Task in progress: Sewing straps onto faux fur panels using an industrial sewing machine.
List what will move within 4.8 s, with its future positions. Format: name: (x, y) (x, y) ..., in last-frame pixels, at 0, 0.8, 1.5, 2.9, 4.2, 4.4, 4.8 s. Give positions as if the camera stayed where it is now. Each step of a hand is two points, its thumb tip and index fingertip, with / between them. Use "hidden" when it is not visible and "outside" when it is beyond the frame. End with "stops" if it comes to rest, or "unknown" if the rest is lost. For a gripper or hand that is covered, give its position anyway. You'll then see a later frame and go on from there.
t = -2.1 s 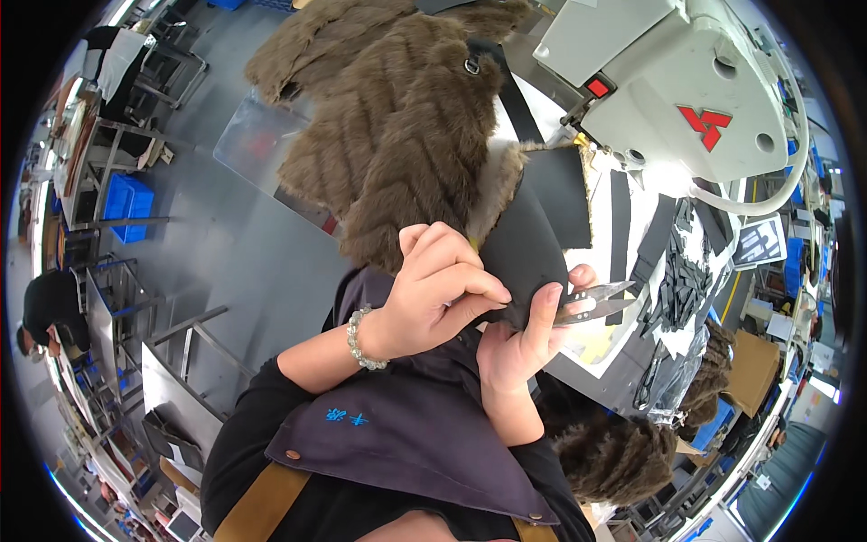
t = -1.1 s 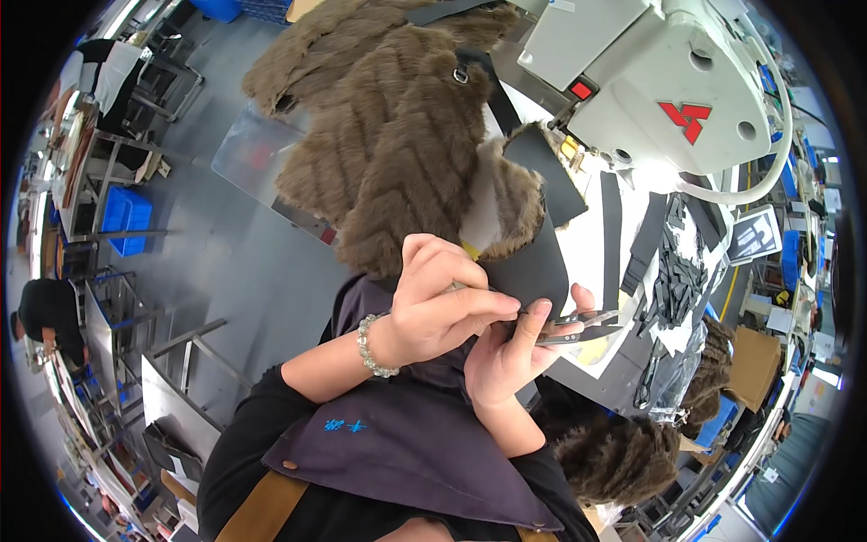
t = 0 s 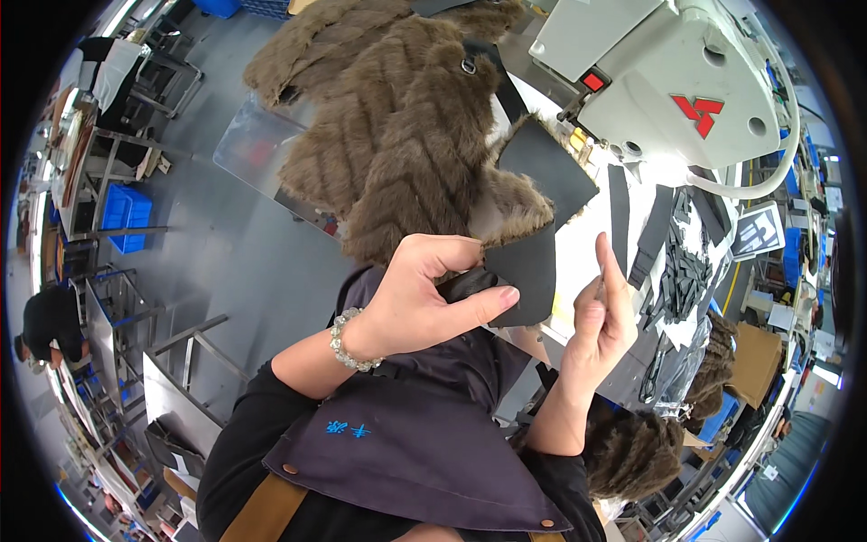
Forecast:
metal thread snips: (600, 291) (558, 314) (551, 305) (562, 315) stops
black fabric strap: (467, 285) (473, 282) (479, 283) (490, 292) (493, 302) stops
left hand: (510, 295)/(472, 293) (509, 290)/(477, 297) (512, 292)/(480, 296) (522, 302)/(496, 305) (524, 315)/(493, 308) stops
right hand: (595, 297)/(610, 241) (551, 311)/(569, 287) (570, 310)/(565, 292) (571, 321)/(580, 304) (572, 330)/(583, 306) stops

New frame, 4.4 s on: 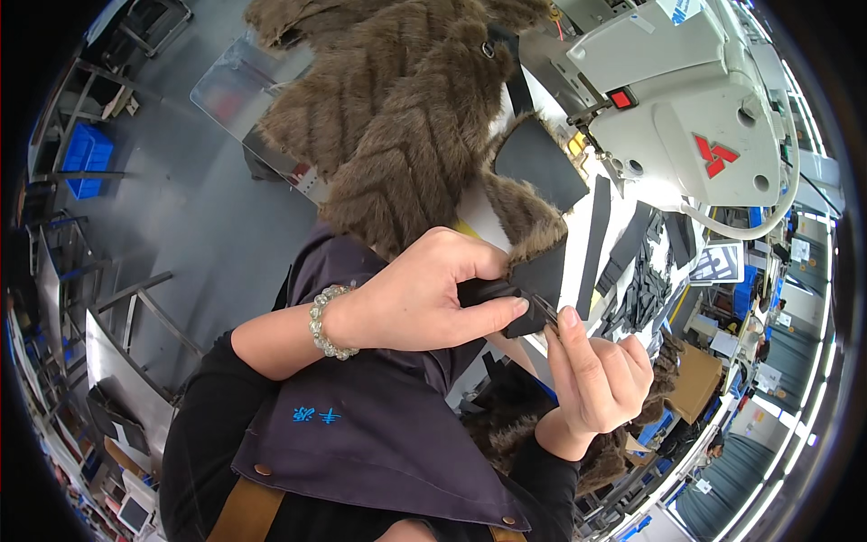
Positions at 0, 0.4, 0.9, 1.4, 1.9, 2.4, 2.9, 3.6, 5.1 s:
metal thread snips: (549, 316) (549, 315) (548, 312) (538, 303) (535, 307) (539, 311) (525, 299) (570, 312) (553, 303)
black fabric strap: (482, 291) (484, 290) (483, 288) (480, 288) (475, 287) (476, 280) (471, 281) (477, 267) hidden
left hand: (515, 310)/(480, 297) (516, 308)/(478, 298) (516, 308)/(474, 294) (512, 307)/(471, 298) (504, 305)/(469, 295) (512, 297)/(477, 287) (503, 296)/(469, 288) (504, 290)/(506, 277) (481, 275)/(485, 270)
right hand: (553, 327)/(575, 308) (553, 328)/(574, 309) (551, 323)/(572, 305) (549, 316)/(553, 299) (537, 308)/(550, 301) (524, 307)/(551, 295) (529, 306)/(547, 296) (571, 305)/(587, 282) (523, 284)/(554, 283)

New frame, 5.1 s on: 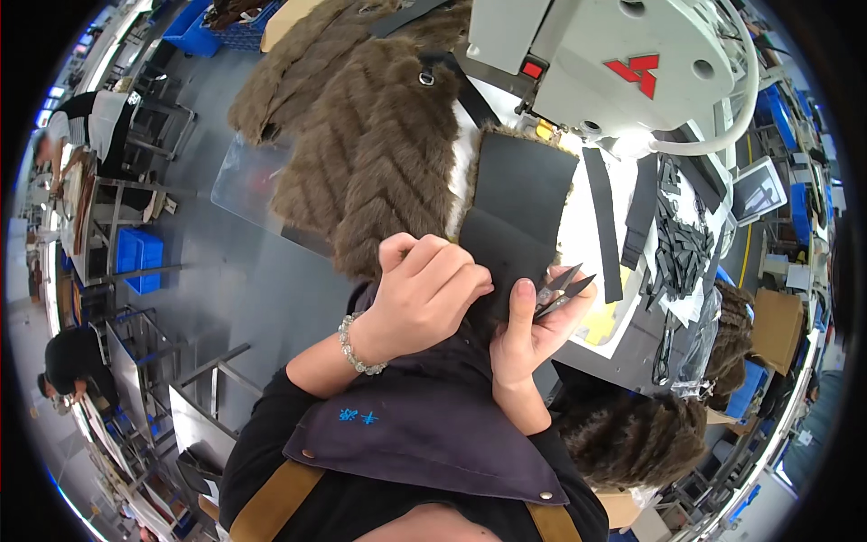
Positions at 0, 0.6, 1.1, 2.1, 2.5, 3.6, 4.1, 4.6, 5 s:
brown faux fur panel with black backing: (512, 224) (514, 225) (510, 215) (521, 222) (521, 224) (500, 227) (481, 228) (481, 239) (482, 242)
metal thread snips: (555, 293) (563, 276) (546, 271) (562, 284) (568, 273) (538, 288) (537, 285) (510, 326) (521, 320)
black fabric strap: hidden hidden (471, 258) hidden hidden (469, 286) (440, 298) (412, 309) (416, 316)
left hand: (480, 285)/(477, 280) (463, 299)/(457, 308) (471, 280)/(461, 261) (479, 275)/(471, 269) (486, 302)/(465, 292) (460, 298)/(426, 308) (450, 291)/(410, 299) (435, 309)/(418, 316) (443, 315)/(418, 318)
right hand: (517, 283)/(554, 273) (518, 269)/(554, 262) (513, 264)/(544, 246) (519, 278)/(558, 262) (526, 279)/(564, 244) (495, 300)/(530, 269) (516, 298)/(533, 245) (510, 341)/(505, 301) (514, 331)/(518, 302)

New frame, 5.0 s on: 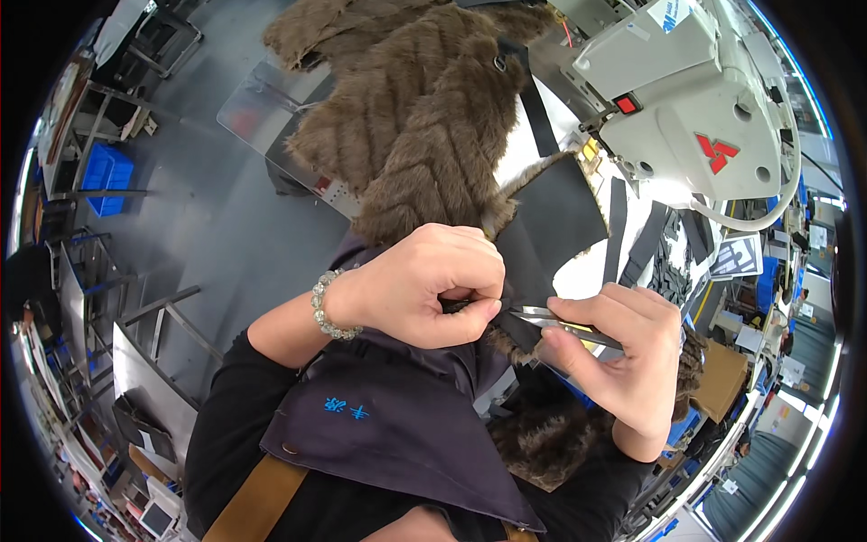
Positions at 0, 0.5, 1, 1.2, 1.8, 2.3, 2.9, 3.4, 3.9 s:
brown faux fur panel with black backing: (545, 244) (545, 248) (546, 252) (547, 250) (545, 251) (546, 254) (552, 252) (557, 238) (578, 226)
metal thread snips: (562, 325) (557, 341) (560, 346) (563, 342) (557, 346) (549, 347) (561, 348) (593, 317) (622, 307)
black fabric strap: (458, 301) (463, 313) (468, 316) (467, 319) (468, 318) (466, 321) (473, 316) (497, 292) (523, 284)
left hand: (485, 305)/(462, 304) (489, 314)/(473, 312) (492, 314)/(478, 315) (493, 317)/(479, 316) (492, 314)/(479, 318) (492, 316)/(481, 324) (497, 315)/(485, 318) (518, 289)/(508, 294) (543, 295)/(523, 271)
right hand: (552, 334)/(565, 309) (549, 350)/(563, 329) (547, 351)/(568, 337) (557, 347)/(577, 334) (546, 348)/(566, 337) (527, 351)/(550, 341) (547, 352)/(573, 342) (552, 317)/(571, 312) (557, 277)/(593, 294)

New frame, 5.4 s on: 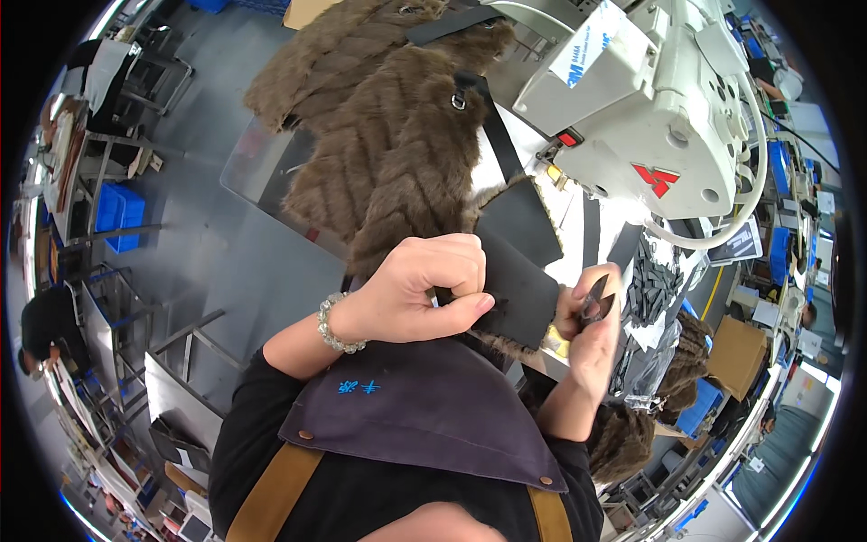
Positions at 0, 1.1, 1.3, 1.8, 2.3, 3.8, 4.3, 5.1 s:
brown faux fur panel with black backing: (516, 264) (512, 267) (517, 269) (522, 271) (524, 276) (552, 229) (579, 253) (658, 372)
metal thread snips: (593, 304) (551, 330) (550, 333) (527, 340) (544, 335) (569, 308) (647, 323) hidden
black fabric strap: (444, 294) (452, 308) (456, 309) (456, 309) (457, 312) (509, 273) (457, 261) (500, 242)
left hand: (481, 300)/(441, 307) (493, 313)/(451, 315) (497, 314)/(458, 315) (494, 313)/(459, 319) (499, 316)/(462, 319) (520, 289)/(505, 271) (471, 236)/(453, 247) (518, 223)/(519, 213)
right hand: (602, 328)/(574, 291) (534, 347)/(554, 318) (532, 349)/(555, 321) (518, 362)/(541, 337) (533, 353)/(560, 334) (540, 284)/(567, 289) (615, 299)/(635, 309) (718, 434)/(711, 425)

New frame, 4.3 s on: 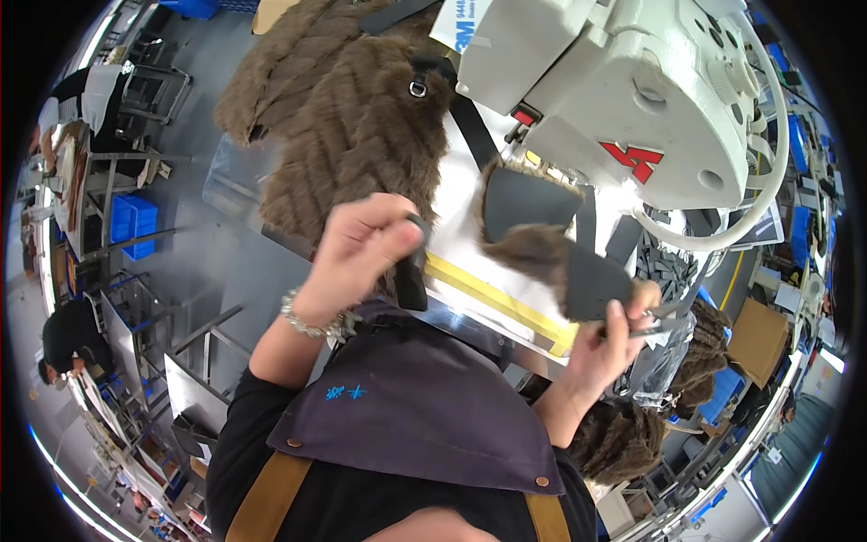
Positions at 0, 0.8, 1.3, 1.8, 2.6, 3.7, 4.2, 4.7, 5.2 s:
brown faux fur panel with black backing: (555, 251) (654, 382) (613, 306) (623, 305) stops
metal thread snips: (653, 320) hidden hidden (627, 370) stops
black fabric strap: (410, 268) (447, 247) (474, 302) (470, 235) (460, 285) (532, 316) (565, 224) (551, 203) (531, 191)
left hand: (423, 240)/(407, 252) (468, 224)/(469, 213) (458, 291)/(465, 284) (449, 232)/(454, 225) (435, 294)/(424, 287) (491, 362)/(503, 369) (517, 262)/(523, 266) (500, 233)/(506, 231) (496, 243)/(495, 238)
right hand: (605, 301)/(631, 311) (718, 460)/(713, 446) (678, 253)/(671, 247) (542, 314)/(548, 287) (467, 361)/(465, 340) (527, 295)/(542, 280) (569, 236)/(573, 200) (548, 219)/(580, 183) (559, 213)/(593, 190)

